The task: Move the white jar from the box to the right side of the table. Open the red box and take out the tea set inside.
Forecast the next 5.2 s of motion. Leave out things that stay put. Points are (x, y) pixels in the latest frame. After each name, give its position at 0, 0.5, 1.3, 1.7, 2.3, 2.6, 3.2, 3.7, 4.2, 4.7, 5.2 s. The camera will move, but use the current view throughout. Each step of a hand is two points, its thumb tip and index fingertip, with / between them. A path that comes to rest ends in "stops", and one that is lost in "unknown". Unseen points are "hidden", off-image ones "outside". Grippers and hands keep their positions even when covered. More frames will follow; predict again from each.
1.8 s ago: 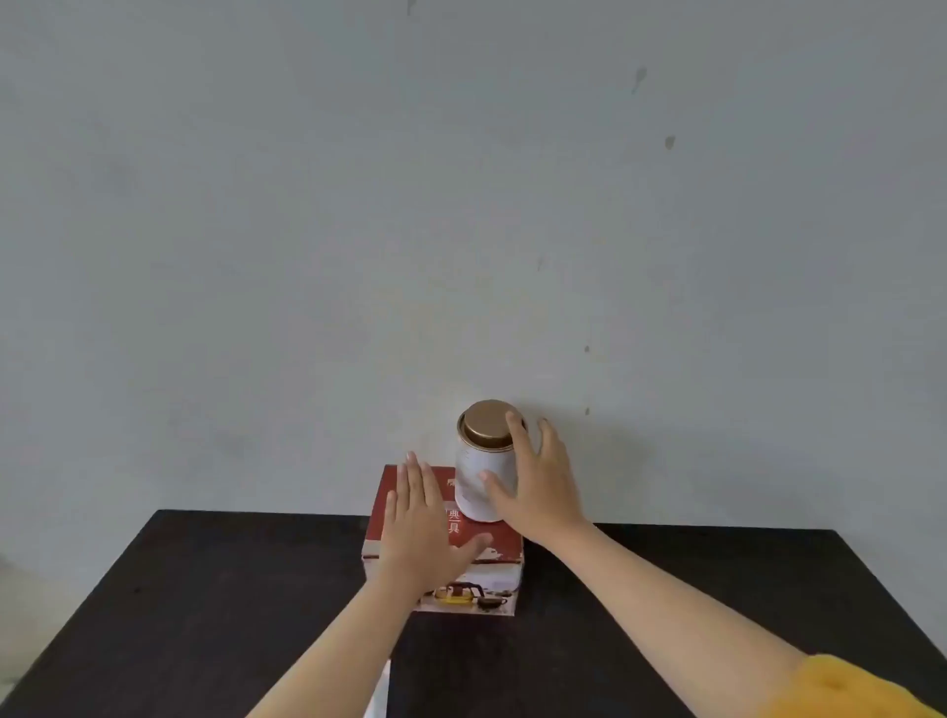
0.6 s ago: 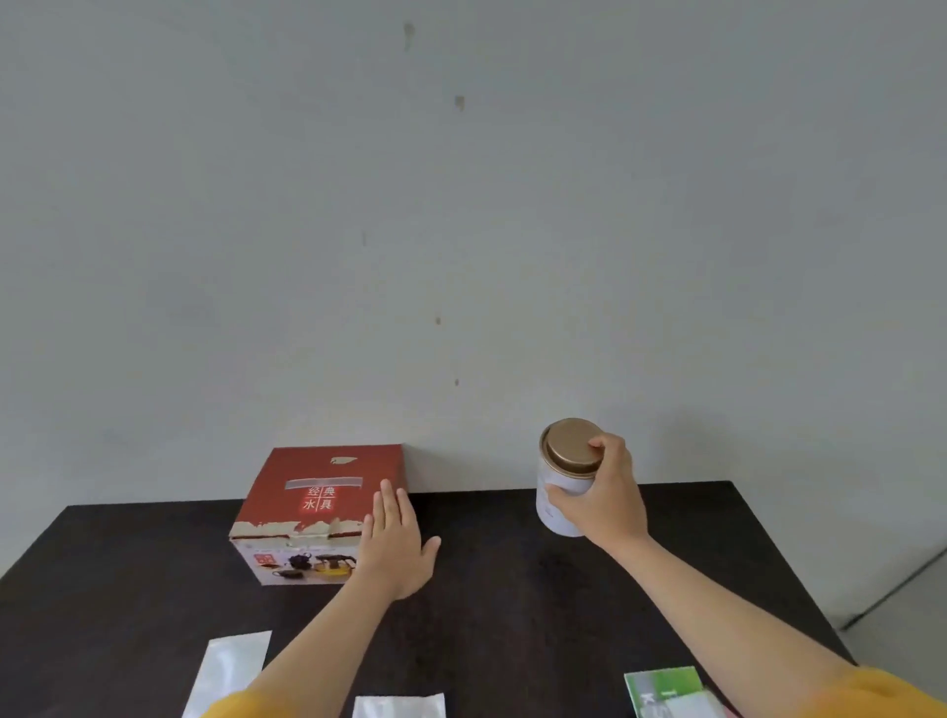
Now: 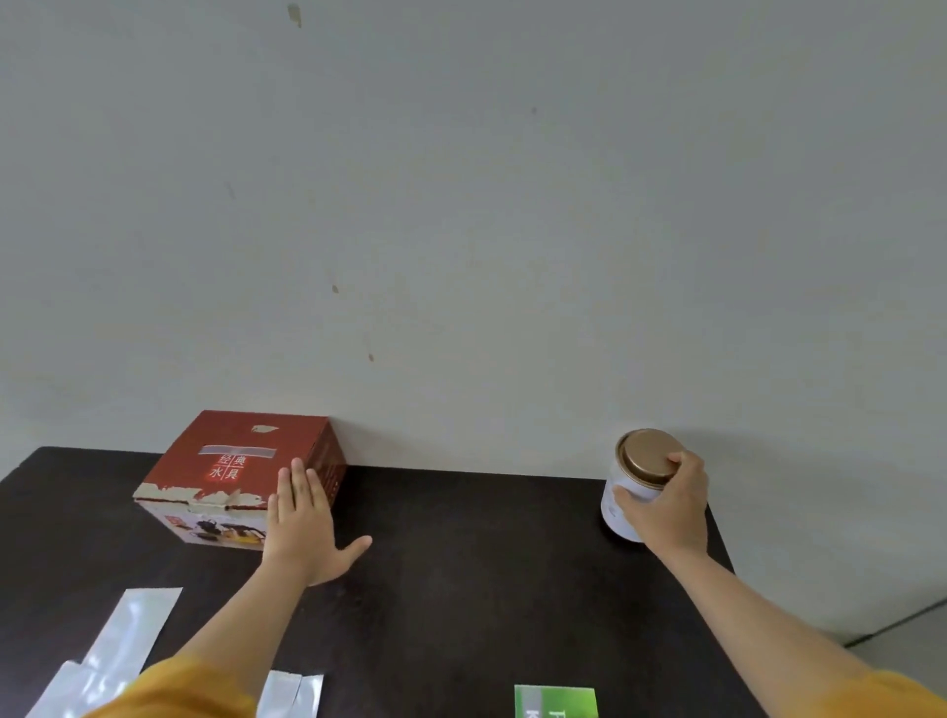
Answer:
red cardboard box: (241, 478) (241, 478) (241, 478) (241, 478) (242, 480) (243, 480) (241, 481) (232, 501) (188, 569) (162, 573) (222, 547)
left hand: (374, 530)/(308, 466) (376, 532)/(308, 468) (291, 515)/(261, 458) (179, 527)/(161, 462) (185, 516)/(176, 465) (188, 507)/(177, 465) (203, 501)/(178, 469) (186, 525)/(142, 494) (108, 624)/(58, 570) (63, 522)/(9, 473) (150, 513)/(157, 474)
right hand: (616, 490)/(667, 456) (621, 493)/(674, 457) (404, 495)/(445, 447) (204, 524)/(236, 474) (197, 531)/(228, 498) (191, 535)/(224, 503) (218, 523)/(248, 483) (214, 556)/(248, 511) (164, 660)/(233, 575) (158, 540)/(220, 474) (198, 518)/(271, 467)

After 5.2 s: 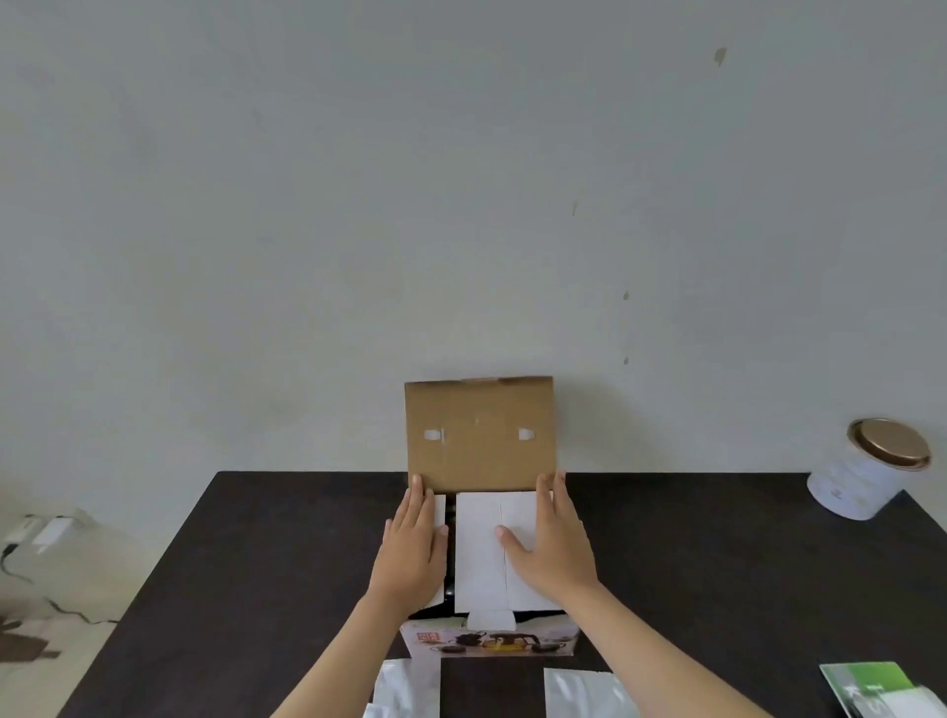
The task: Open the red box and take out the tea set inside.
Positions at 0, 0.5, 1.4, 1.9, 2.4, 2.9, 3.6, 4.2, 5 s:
left hand: (442, 520)/(426, 483) (431, 519)/(429, 487) (430, 522)/(430, 487) (443, 521)/(429, 488) (446, 524)/(440, 481) (437, 503)/(425, 469) (467, 543)/(416, 507) (469, 549)/(423, 512) (460, 548)/(420, 519)
right hand: (497, 522)/(542, 470) (471, 554)/(450, 515) (547, 452)/(573, 471) (520, 562)/(551, 505) (515, 567)/(551, 508) (509, 571)/(542, 518) (502, 585)/(522, 512) (510, 583)/(525, 486) (506, 593)/(503, 503)

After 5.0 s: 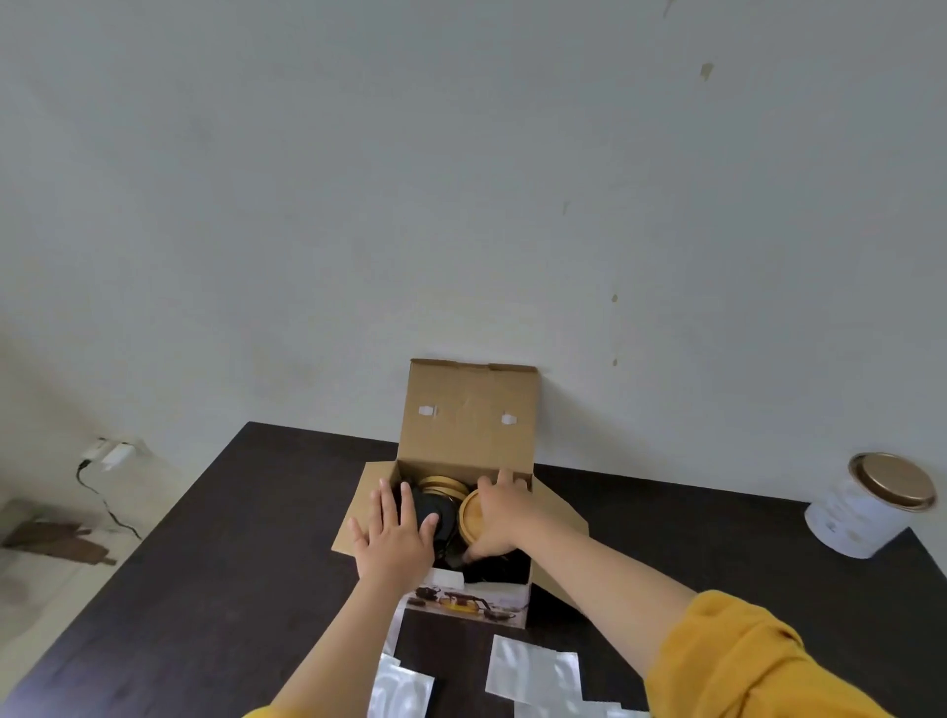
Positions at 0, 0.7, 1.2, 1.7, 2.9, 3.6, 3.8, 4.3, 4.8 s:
stack of round wooden coasters: (487, 518) (576, 517) (706, 569) (711, 517) (708, 509) stops
glass cup with black handle: (502, 498) (502, 498) (502, 498) (502, 498) (498, 509) (508, 473) (564, 470) (775, 554) (782, 527)
left hand: (430, 512)/(401, 482) (478, 519)/(431, 489) (529, 547)/(435, 494) (522, 542)/(434, 499) (537, 566)/(433, 493) stops
right hand: (464, 557)/(479, 480) (549, 541)/(559, 483) (674, 586)/(721, 529) (676, 522)/(741, 491) (490, 488)/(509, 474) (485, 485)/(525, 443) (544, 477)/(579, 445) (754, 567)/(788, 542) (773, 542)/(793, 518)

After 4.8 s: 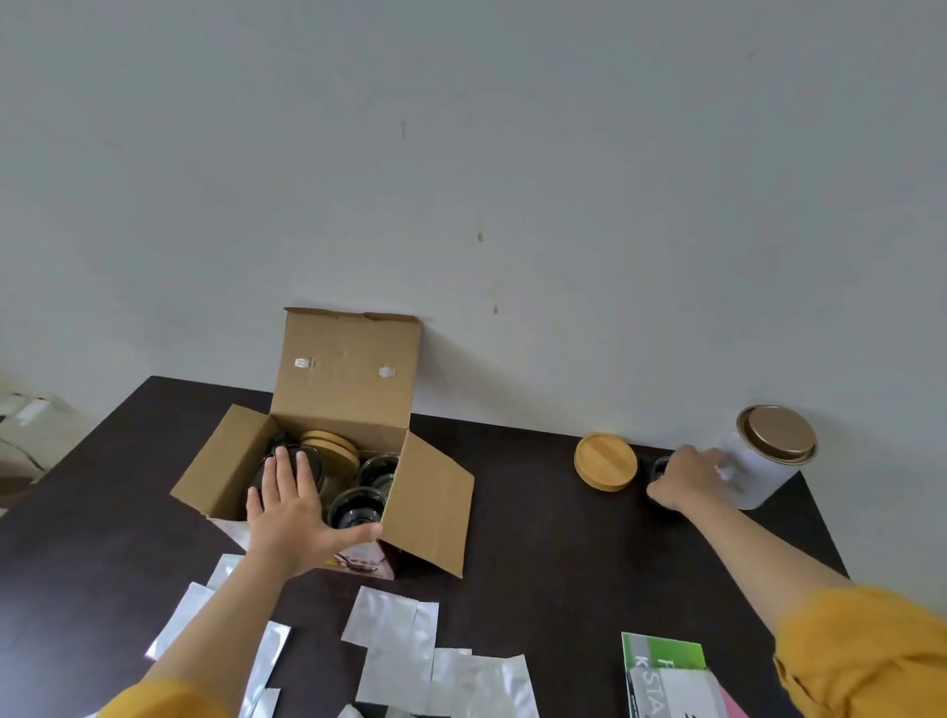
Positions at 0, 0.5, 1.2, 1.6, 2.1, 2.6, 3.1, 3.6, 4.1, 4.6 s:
glass cup with black handle: (669, 480) (662, 454) (669, 458) stops
glass cup with black handle: (357, 512) (357, 512) (357, 512) (354, 515) (357, 513) (466, 475) (656, 558) (671, 508) (669, 498) (674, 504)
left hand: (381, 522)/(300, 451) (381, 523)/(303, 451) (379, 523)/(298, 451) (368, 532)/(291, 449) (358, 540)/(295, 449) (365, 521)/(297, 448) (371, 524)/(299, 451) (374, 525)/(301, 451) (376, 525)/(302, 450) (366, 527)/(296, 449)
right hand: (656, 494)/(681, 471) (660, 471)/(668, 435) (508, 463)/(531, 429) (322, 493)/(350, 473) (321, 518)/(351, 492) (434, 484)/(466, 449) (628, 559)/(677, 546) (641, 500)/(690, 499) (639, 490)/(691, 488) (451, 482)/(486, 452)

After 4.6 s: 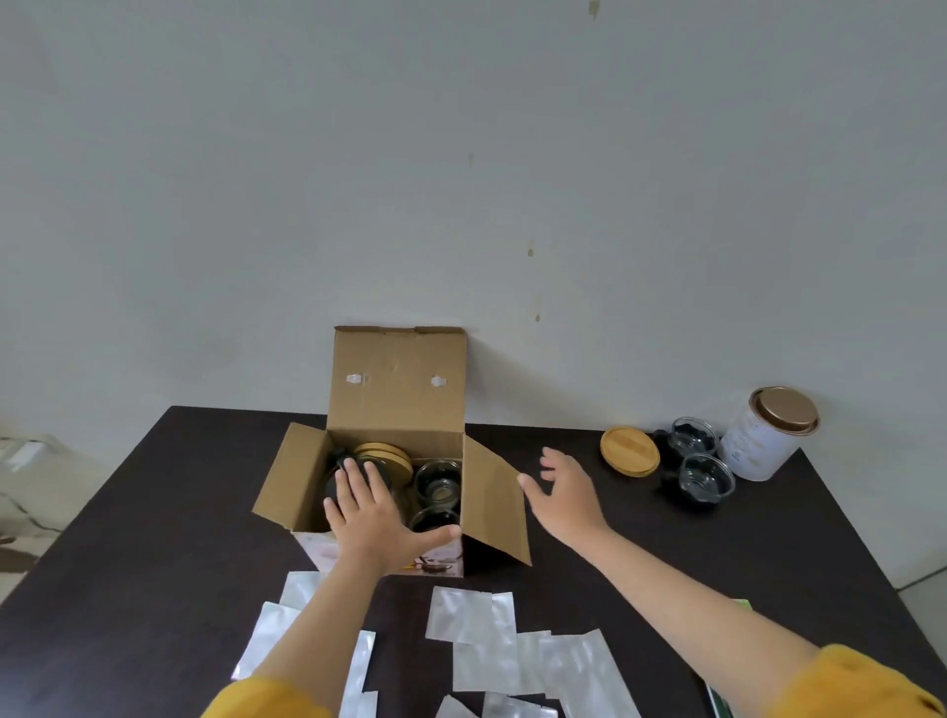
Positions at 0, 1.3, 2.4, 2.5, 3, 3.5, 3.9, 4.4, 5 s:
glass cup with black handle: (438, 483) (434, 475) (651, 534) (688, 538) (762, 529) (772, 494) stops
right hand: (522, 475)/(544, 447) (410, 489)/(431, 448) (649, 565)/(654, 512) (685, 570)/(686, 512) (772, 550)/(763, 499) (785, 516)/(780, 482) (775, 514)/(785, 474) (621, 482)/(625, 441) (427, 511)/(431, 499)

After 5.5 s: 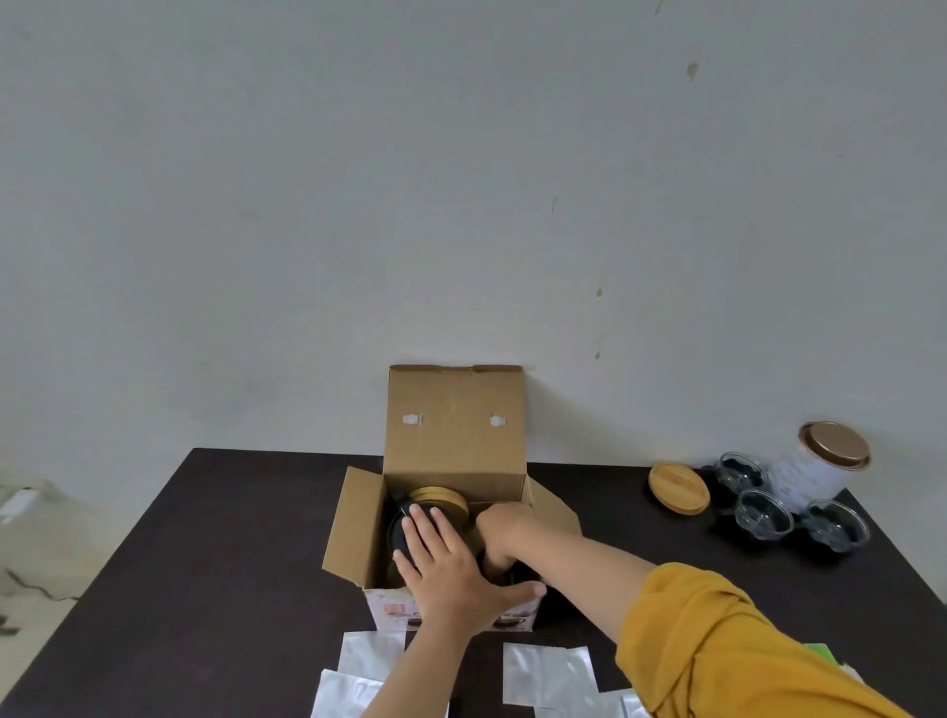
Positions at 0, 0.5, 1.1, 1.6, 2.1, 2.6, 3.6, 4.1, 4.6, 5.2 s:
red cardboard box: (454, 534) (454, 534) (454, 534) (454, 534) (454, 534) (454, 534) (454, 534) (454, 534) (448, 534) (375, 507)
glass cup with black handle: (506, 567) (524, 479) (770, 568) (795, 581) (782, 563) (788, 568) stops
stack of round wooden coasters: (438, 503) (438, 503) (438, 503) (438, 503) (438, 503) (438, 503) (431, 498) (436, 496) (517, 470) (583, 516)
left hand: (544, 577)/(431, 504) (549, 575)/(431, 505) (547, 574)/(433, 505) (546, 574)/(433, 505) (549, 573)/(433, 506) (545, 577)/(433, 505) (476, 580)/(428, 502) (480, 578)/(430, 505) (474, 580)/(418, 495) (389, 539)/(341, 472)
right hand: (489, 567)/(495, 552) (510, 502)/(519, 444) (746, 570)/(792, 569) (767, 575)/(813, 592) (757, 553)/(800, 570) (642, 536)/(674, 509) (425, 486)/(462, 506) (430, 477)/(471, 499) (522, 450)/(541, 462) (580, 497)/(611, 524)

